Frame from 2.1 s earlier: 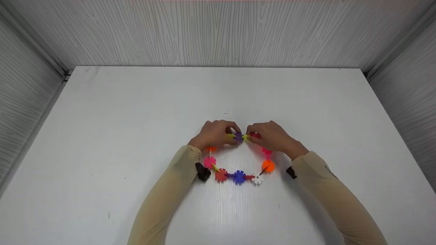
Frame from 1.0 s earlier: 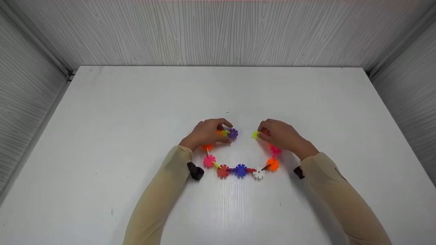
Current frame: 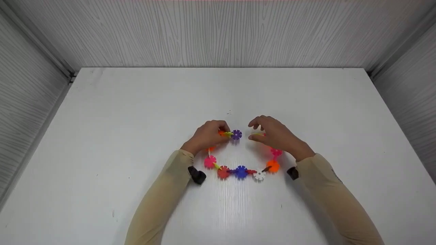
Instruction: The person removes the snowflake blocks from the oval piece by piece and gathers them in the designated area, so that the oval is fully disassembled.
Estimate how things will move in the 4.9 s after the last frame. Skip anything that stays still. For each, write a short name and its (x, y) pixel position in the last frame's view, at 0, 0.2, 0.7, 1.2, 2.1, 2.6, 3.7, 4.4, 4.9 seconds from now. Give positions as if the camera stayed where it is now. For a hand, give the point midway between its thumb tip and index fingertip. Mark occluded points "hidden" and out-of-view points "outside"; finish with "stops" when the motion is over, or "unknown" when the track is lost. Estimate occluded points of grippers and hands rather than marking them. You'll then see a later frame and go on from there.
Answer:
purple snowflake block: (236, 135) (238, 134) (241, 132) (243, 132) (245, 132) (259, 124) (285, 118) (284, 123) (283, 124)
neon yellow snowflake block: (228, 134) (230, 133) (232, 131) (233, 132) (235, 131) (230, 129) (231, 130) (235, 130) (236, 129)
right hand: (247, 130) (241, 130) (235, 131) (236, 132) (238, 132) (252, 124) (278, 117) (279, 122) (278, 121)

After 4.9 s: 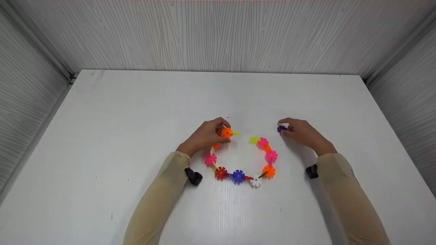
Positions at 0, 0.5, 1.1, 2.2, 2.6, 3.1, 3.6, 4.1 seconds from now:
multicolored chain of snowflake blocks: (238, 176) (237, 176) (236, 176) (240, 178) (244, 178) stops
neon yellow snowflake block: (236, 133) (236, 133) (236, 132) (239, 132) (241, 131) (245, 128) (247, 130) (248, 131)
orange snowflake block: (227, 133) (227, 132) (227, 131) (230, 132) (232, 132) (236, 129) stops
left hand: (227, 132) (228, 131) (228, 130) (231, 131) (233, 130) (236, 127) stops
right hand: (277, 125) (267, 123) (251, 126) (237, 131) (240, 131) (245, 128) stops

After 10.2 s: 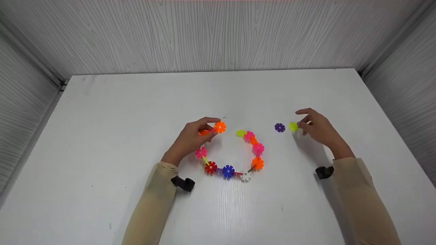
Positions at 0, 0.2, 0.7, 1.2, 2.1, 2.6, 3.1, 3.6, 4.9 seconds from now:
multicolored chain of snowflake blocks: (228, 171) (230, 173) (228, 171) (229, 174) (228, 177) (228, 177) (229, 177) (231, 178) (229, 181)
orange snowflake block: (220, 127) (221, 128) (222, 127) (224, 131) (227, 134) (229, 132) (230, 133) (232, 134) (235, 137)
left hand: (216, 124) (214, 126) (214, 128) (215, 131) (218, 132) (220, 130) (221, 130) (223, 130) (225, 133)
right hand: (293, 115) (285, 114) (262, 116) (235, 122) (219, 132) (221, 131) (223, 131) (224, 132) (229, 137)

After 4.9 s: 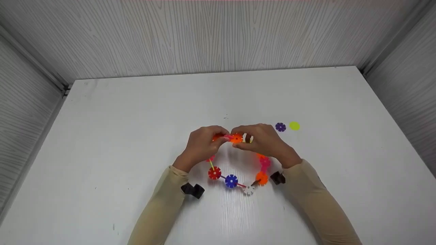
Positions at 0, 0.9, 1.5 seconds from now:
multicolored chain of snowflake blocks: (231, 181) (231, 179) (221, 179)
orange snowflake block: (236, 138) (245, 132) (272, 123)
left hand: (226, 134) (219, 129) (212, 130)
right hand: (230, 138) (240, 133) (264, 120)

